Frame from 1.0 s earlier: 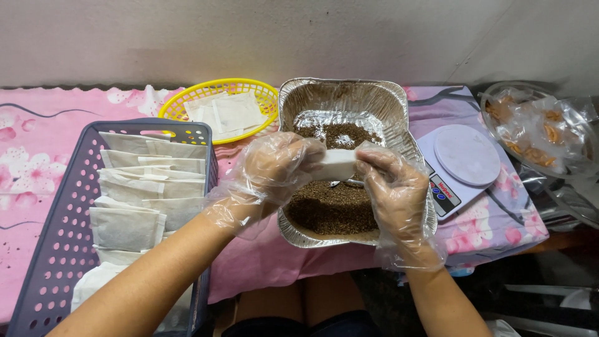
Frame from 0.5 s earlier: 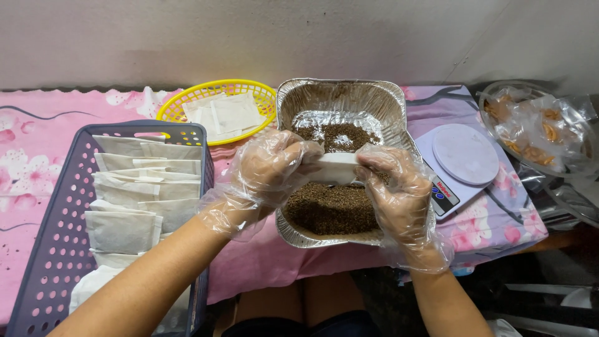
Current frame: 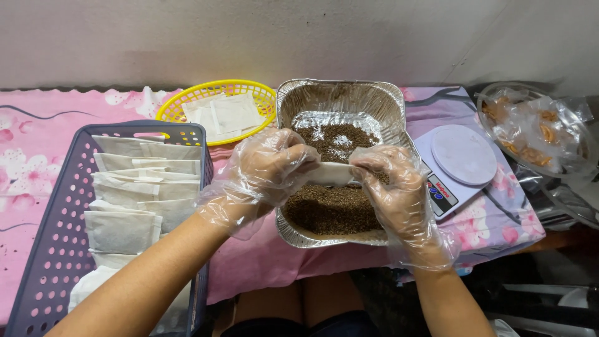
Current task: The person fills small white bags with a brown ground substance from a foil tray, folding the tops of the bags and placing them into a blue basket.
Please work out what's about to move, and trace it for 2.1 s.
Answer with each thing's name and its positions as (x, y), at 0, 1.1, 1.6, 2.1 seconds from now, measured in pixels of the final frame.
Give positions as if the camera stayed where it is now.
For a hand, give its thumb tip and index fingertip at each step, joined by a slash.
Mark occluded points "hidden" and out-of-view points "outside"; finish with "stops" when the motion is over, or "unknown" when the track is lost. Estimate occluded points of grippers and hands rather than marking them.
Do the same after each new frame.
small white filled bag: (330, 174) (315, 187) (263, 177) (195, 182)
left hand: (331, 169)/(323, 159) (326, 189)/(303, 185) (253, 202)/(256, 195) (177, 193)/(172, 197)
right hand: (351, 160)/(356, 152) (322, 173)/(327, 165) (284, 163)/(278, 165) (208, 166)/(219, 166)

